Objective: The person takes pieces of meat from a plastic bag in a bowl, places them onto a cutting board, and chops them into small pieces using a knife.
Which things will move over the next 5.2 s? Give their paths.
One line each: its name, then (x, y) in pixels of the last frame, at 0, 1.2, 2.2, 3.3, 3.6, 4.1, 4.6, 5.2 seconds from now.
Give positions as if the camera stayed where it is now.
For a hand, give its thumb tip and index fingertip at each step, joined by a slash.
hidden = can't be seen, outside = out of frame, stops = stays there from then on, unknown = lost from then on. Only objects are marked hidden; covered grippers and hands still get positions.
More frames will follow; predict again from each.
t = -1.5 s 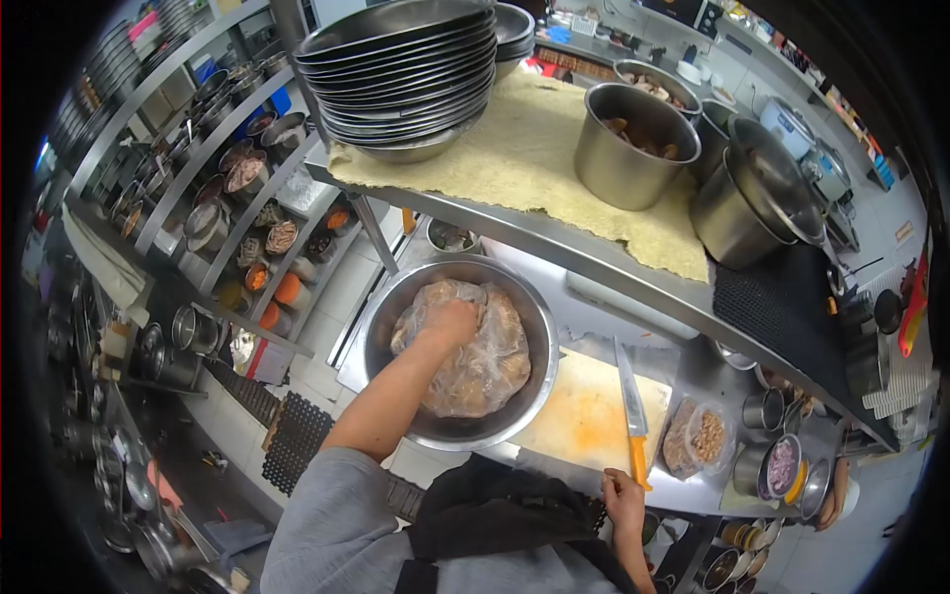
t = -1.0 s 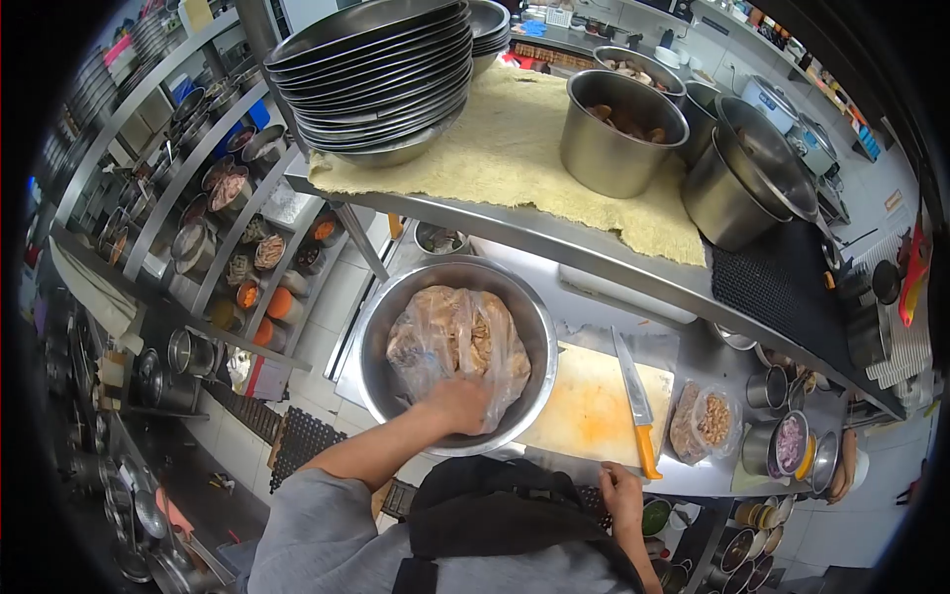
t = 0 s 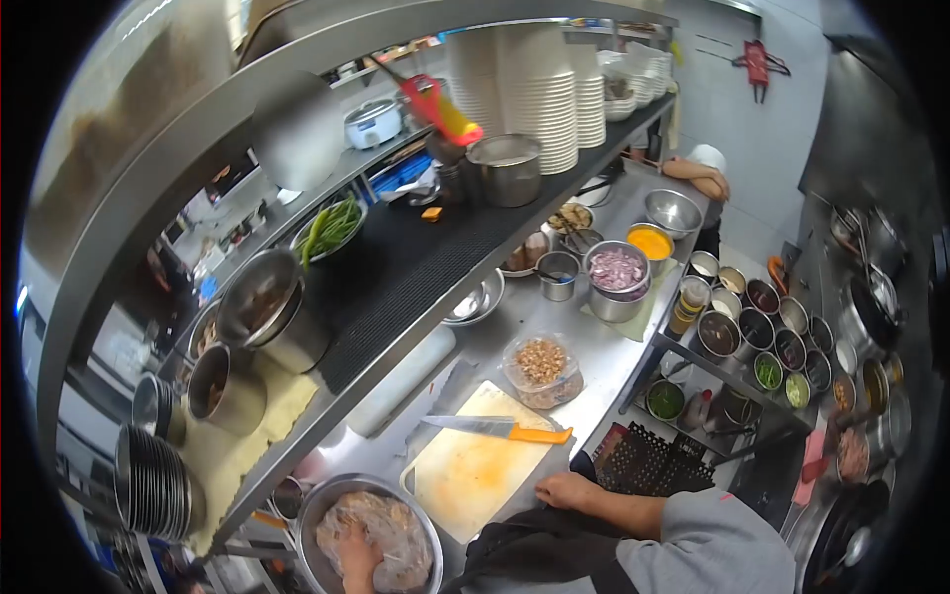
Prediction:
knife with orange handle: (494, 428) (494, 428) (494, 428) (485, 423) (497, 424) (514, 440) (497, 453) (491, 454)
piece of brown meat: hidden hidden (325, 529) (468, 451) (471, 456) (486, 458) stops
left hand: (373, 540)/(366, 535) (353, 541)/(349, 543) (327, 539)/(312, 533) (456, 478)/(447, 465) (466, 463)/(461, 454) (480, 460)/(476, 456) stops
right hand: (538, 496)/(539, 492) (643, 472)/(641, 471) (676, 436)/(677, 435) (527, 444)/(509, 429) (532, 444)/(515, 423) (538, 455)/(539, 449) (522, 461)/(521, 454) (521, 461)/(521, 455)

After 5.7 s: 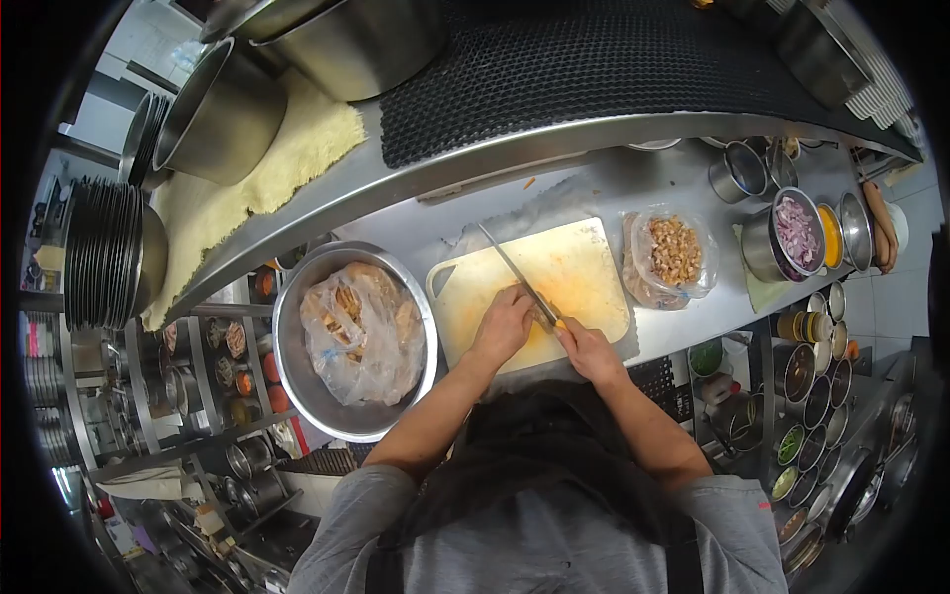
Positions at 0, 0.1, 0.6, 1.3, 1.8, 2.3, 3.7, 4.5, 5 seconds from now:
knife with orange handle: (528, 288) (535, 287) (567, 289) (562, 295) (564, 297) (558, 292) (546, 312) (540, 308) (531, 293)
piece of brown meat: (540, 310) (539, 311) (539, 319) outside outside (529, 323) (539, 320) (539, 316) (538, 312)
left hand: (530, 312)/(533, 301) (526, 311)/(530, 298) (518, 318)/(521, 311) outside outside (525, 310)/(521, 318) (530, 321)/(530, 311) (532, 312)/(532, 304) (531, 309)/(533, 303)
right hand: (560, 331)/(562, 321) (564, 333)/(567, 324) (593, 343)/(595, 333) (590, 347)/(594, 335) (589, 349)/(593, 336) (588, 351)/(593, 339) (575, 362)/(576, 359) (571, 352)/(574, 347) (564, 344)/(567, 336)

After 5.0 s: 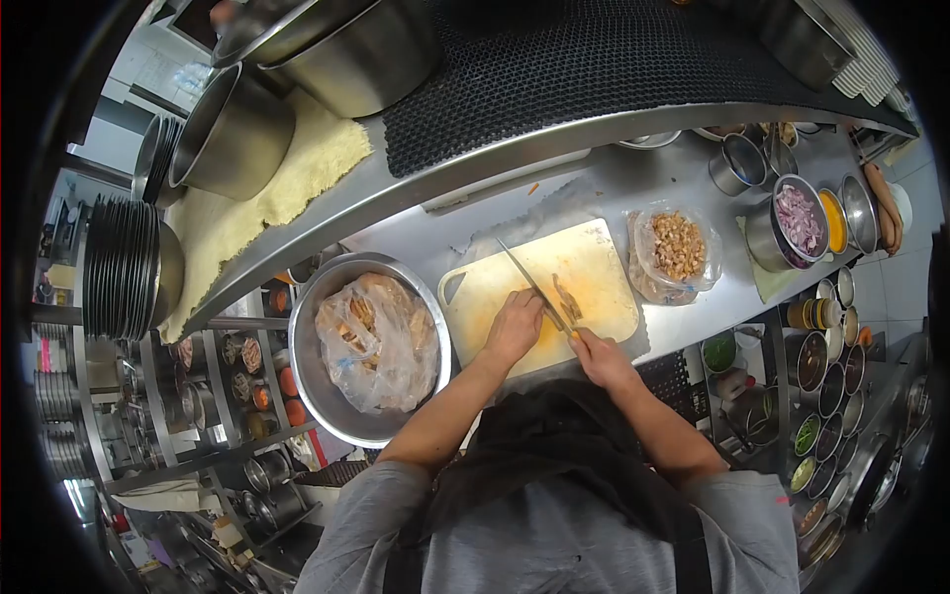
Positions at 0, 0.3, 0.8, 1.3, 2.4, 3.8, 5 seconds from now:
left hand: (541, 311)/(542, 305) (541, 313)/(541, 308) (526, 325)/(530, 313) (536, 325)/(533, 311) stops
right hand: (575, 343)/(577, 336) (566, 339)/(572, 334) (586, 350)/(589, 341) (584, 352)/(588, 343) (585, 349)/(591, 339) (573, 334)/(580, 319) (576, 328)/(581, 316)

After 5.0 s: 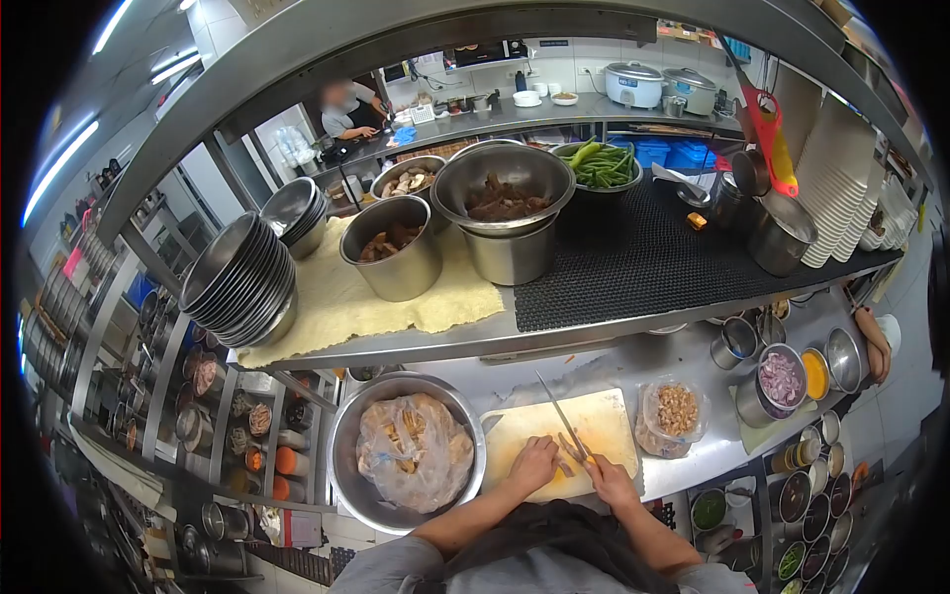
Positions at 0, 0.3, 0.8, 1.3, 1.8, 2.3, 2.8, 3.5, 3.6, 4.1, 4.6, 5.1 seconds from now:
knife with orange handle: (572, 432) (571, 431) (561, 440) (561, 448) (563, 450) (554, 434) (556, 446) (569, 422) (564, 433) (566, 435) (590, 429) (581, 434)
piece of brown meat: (564, 463) (564, 464) (562, 462) (563, 459) (563, 460) (561, 454) (559, 455) (562, 452) (562, 452) (577, 454) stops
left hand: (556, 460)/(555, 450) (555, 460)/(555, 450) (554, 458)/(555, 450) (551, 459)/(551, 449) (554, 456)/(555, 449) (553, 460)/(555, 450) (553, 456)/(552, 452) (552, 457)/(553, 450) (551, 460)/(553, 452) (570, 458)/(572, 451) (580, 453)/(584, 446) (580, 454)/(582, 448)
right hand: (588, 466)/(592, 459) (590, 466)/(595, 460) (584, 478)/(588, 471) (585, 484)/(587, 478) (588, 486)/(590, 480) (578, 470)/(581, 464) (581, 478)/(583, 476) (591, 460)/(593, 453) (586, 464)/(588, 458) (585, 469)/(588, 465) (607, 469)/(609, 464) (599, 470)/(601, 464)

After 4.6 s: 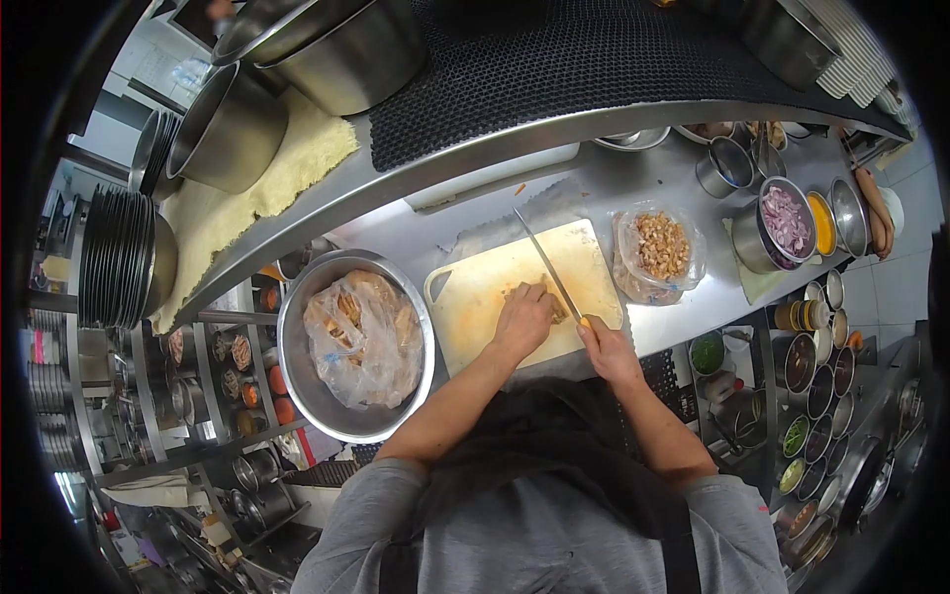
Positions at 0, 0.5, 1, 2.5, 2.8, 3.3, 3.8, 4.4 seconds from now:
knife with orange handle: (555, 278) (546, 285) (579, 290) (564, 297) (553, 284) (545, 277) (538, 277) (541, 293)
left hand: (548, 309)/(551, 299) (548, 310)/(549, 302) (526, 315)/(551, 292) (559, 313)/(553, 304) (558, 312)/(554, 302) (553, 313)/(550, 305) (549, 317)/(546, 309) (539, 323)/(536, 316)
right hand: (583, 329)/(586, 320) (574, 329)/(577, 320) (601, 338)/(603, 331) (589, 342)/(593, 333) (572, 320)/(576, 313) (568, 321)/(574, 313) (564, 319)/(568, 311) (572, 336)/(576, 328)

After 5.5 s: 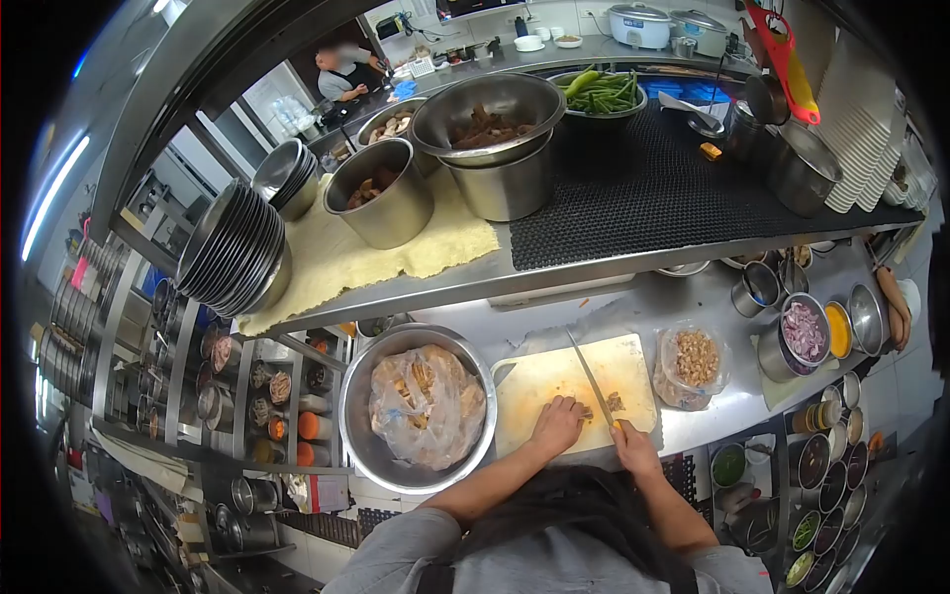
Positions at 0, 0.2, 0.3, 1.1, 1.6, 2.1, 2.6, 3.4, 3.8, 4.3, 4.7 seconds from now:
knife with orange handle: (598, 392) (597, 393) (598, 392) (577, 385) (569, 388) (566, 393) (570, 405) (584, 396) (579, 403) (572, 394) (568, 379)
piece of brown meat: (583, 413) (582, 413) (583, 412) (582, 412) (579, 412) (580, 413) (579, 413) (598, 405) stops
left hand: (580, 421)/(581, 411) (580, 420)/(584, 413) (581, 423)/(582, 408) (583, 417)/(581, 413) (575, 416)/(575, 412) (572, 418)/(571, 413) (568, 420)/(567, 417) (576, 416)/(573, 402) (571, 412)/(570, 405) stops
right hand: (615, 429)/(618, 425) (614, 429)/(618, 425) (613, 428)/(617, 423) (599, 424)/(603, 419) (591, 425)/(594, 418) (589, 432)/(593, 426) (595, 442)/(598, 435) (606, 434)/(610, 427) (605, 438)/(607, 432) (593, 424)/(598, 421) (586, 412)/(591, 410)

